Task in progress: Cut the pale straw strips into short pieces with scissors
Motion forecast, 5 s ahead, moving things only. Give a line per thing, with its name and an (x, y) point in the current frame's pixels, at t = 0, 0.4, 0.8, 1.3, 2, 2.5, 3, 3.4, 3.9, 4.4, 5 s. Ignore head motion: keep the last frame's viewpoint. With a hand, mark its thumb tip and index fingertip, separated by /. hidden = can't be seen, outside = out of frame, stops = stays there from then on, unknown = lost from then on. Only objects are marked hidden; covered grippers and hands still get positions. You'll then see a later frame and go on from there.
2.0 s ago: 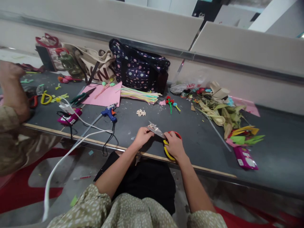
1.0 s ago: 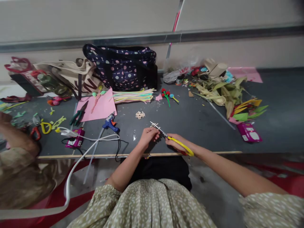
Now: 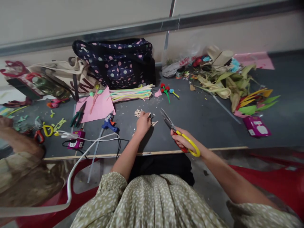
scissors with red and yellow handles: (179, 133) (181, 134) (175, 137) (170, 140) (169, 138) (170, 136) (170, 135) (170, 134) (178, 134) (177, 134) (174, 137)
pale straw strip: hidden hidden (149, 119) (153, 126) (157, 127) (158, 126) (157, 126) (154, 126) (145, 115) hidden hidden
left hand: (149, 119)/(152, 117) (153, 119)/(156, 117) (152, 121)/(154, 122) (156, 128)/(156, 132) (160, 129)/(161, 134) (160, 127)/(160, 132) (158, 127)/(157, 130) (158, 128)/(156, 131) (147, 117)/(147, 119) (153, 123)/(152, 124) (151, 122)/(150, 124)
right hand: (172, 137)/(174, 136) (175, 138)/(176, 137) (172, 141)/(172, 138) (166, 143)/(169, 142) (165, 141)/(167, 140) (165, 139)/(169, 140) (165, 138)/(169, 140) (165, 137)/(170, 138) (170, 135)/(174, 136) (171, 136)/(173, 138) (169, 139)/(173, 140)

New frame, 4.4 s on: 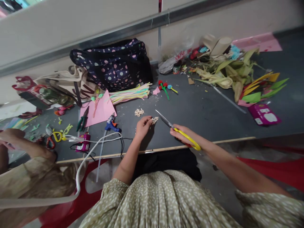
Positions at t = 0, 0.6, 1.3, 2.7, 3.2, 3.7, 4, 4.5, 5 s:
scissors with red and yellow handles: (177, 130) (174, 132) (171, 134) (171, 134) (170, 133) (172, 132) (174, 132) (172, 135) (172, 137)
pale straw strip: hidden (149, 120) (153, 123) (158, 124) (158, 124) (153, 123) (149, 122) (151, 124) (156, 124)
left hand: (152, 121)/(152, 122) (150, 120)/(150, 122) (154, 122)/(153, 125) (159, 124)/(159, 127) (159, 124)/(159, 126) (155, 124)/(155, 126) (152, 123)/(155, 124) (152, 124)/(152, 127) (156, 126)/(156, 129)
right hand: (170, 132)/(174, 134) (168, 135)/(173, 136) (166, 137)/(169, 137) (165, 136)/(169, 138) (163, 134)/(169, 136) (166, 134)/(172, 137) (169, 135)/(173, 137) (166, 138)/(171, 139) (166, 139)/(170, 140)

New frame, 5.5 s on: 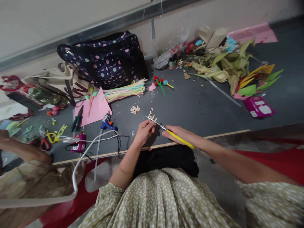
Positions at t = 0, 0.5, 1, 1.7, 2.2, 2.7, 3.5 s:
scissors with red and yellow handles: (169, 132) (167, 130) (167, 129) (175, 126) (182, 128) (175, 131) (165, 135)
pale straw strip: (155, 120) (154, 119) (153, 120) (144, 117) hidden hidden hidden
pale straw strip: hidden hidden hidden hidden hidden (143, 119) (147, 126)
left hand: (155, 122)/(155, 126) (155, 120)/(154, 124) (155, 122)/(154, 124) (146, 116)/(146, 118) (152, 111)/(153, 113) (146, 120)/(148, 119) (150, 127)/(149, 129)
right hand: (163, 133)/(168, 135) (160, 131)/(166, 134) (159, 131)/(165, 133) (166, 125)/(171, 129) (178, 124)/(177, 129) unknown

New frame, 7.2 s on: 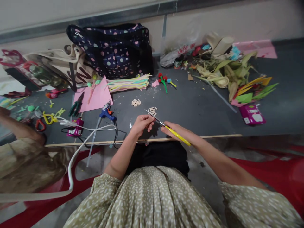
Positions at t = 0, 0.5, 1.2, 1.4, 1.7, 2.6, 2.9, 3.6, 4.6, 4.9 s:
scissors with red and yellow handles: (167, 127) (167, 126) (167, 125) (166, 124) (176, 122) (180, 121) (180, 121) (181, 121) (169, 129) (169, 129)
pale straw strip: (154, 117) (155, 116) (154, 116) (152, 115) (138, 106) hidden hidden hidden hidden hidden
pale straw strip: hidden hidden hidden hidden hidden hidden hidden (145, 112) (151, 115) (152, 116)
left hand: (156, 118)/(155, 121) (157, 117)/(156, 121) (157, 116)/(155, 119) (154, 116)/(153, 119) (143, 107)/(142, 110) (148, 93)/(147, 94) (153, 108)/(152, 109) (147, 113)/(147, 117) (151, 116)/(151, 118) (153, 117)/(152, 119)
right hand: (161, 129)/(166, 131) (161, 127)/(166, 130) (160, 126)/(165, 129) (160, 126)/(167, 129) (168, 121)/(173, 125) (178, 113)/(175, 117) (177, 115)/(175, 117) (174, 123)/(173, 120) (164, 132)/(167, 131) (163, 131)/(167, 131)

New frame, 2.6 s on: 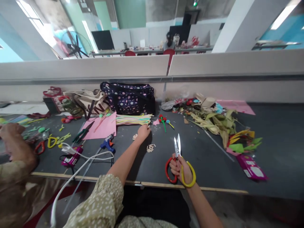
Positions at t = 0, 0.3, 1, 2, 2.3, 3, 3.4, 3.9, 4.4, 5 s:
scissors with red and yellow handles: (180, 163) (179, 165) (179, 165) (168, 173) (167, 172) (167, 169) (168, 165) (168, 165) (173, 166) (168, 169)
pale straw strip: hidden hidden (145, 149) (150, 153) (152, 154) (155, 154) (155, 152) (154, 153) hidden hidden
left hand: (150, 130)/(149, 131) (153, 145)/(153, 146) (147, 151)/(147, 154) (151, 155)/(150, 156) (152, 156)/(151, 157) (156, 157)/(154, 158) (156, 155)/(155, 156) (156, 155)/(155, 155) (149, 154)/(149, 154) (149, 154)/(149, 155)
right hand: (177, 155)/(174, 158) (176, 156)/(174, 158) (172, 166)/(172, 162) (162, 174)/(166, 174) (161, 174)/(165, 174) (161, 171)/(166, 173) (159, 166)/(166, 171) (158, 165)/(166, 170) (166, 163)/(170, 169) (162, 170)/(166, 172)

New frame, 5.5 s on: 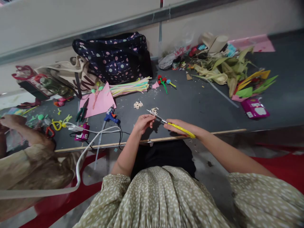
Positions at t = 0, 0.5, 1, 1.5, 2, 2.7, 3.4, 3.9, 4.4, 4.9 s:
scissors with red and yellow handles: (170, 124) (169, 123) (170, 122) (177, 114) (178, 107) (173, 109) (176, 109) stops
left hand: (156, 117)/(155, 119) (158, 117)/(157, 119) (157, 115)/(156, 117) (153, 114)/(153, 113) (149, 111)/(155, 107) (152, 115)/(149, 108) (146, 114)/(147, 117) (138, 113)/(139, 110) (140, 114)/(142, 112) (148, 108)/(149, 106)
right hand: (164, 126)/(169, 128) (164, 125)/(169, 127) (160, 123)/(167, 127) (173, 116)/(177, 116) (175, 110)/(175, 104) (177, 113)/(178, 106) (163, 115)/(163, 115) (166, 114)/(166, 111) (157, 109)/(154, 109) (154, 108)/(153, 107)

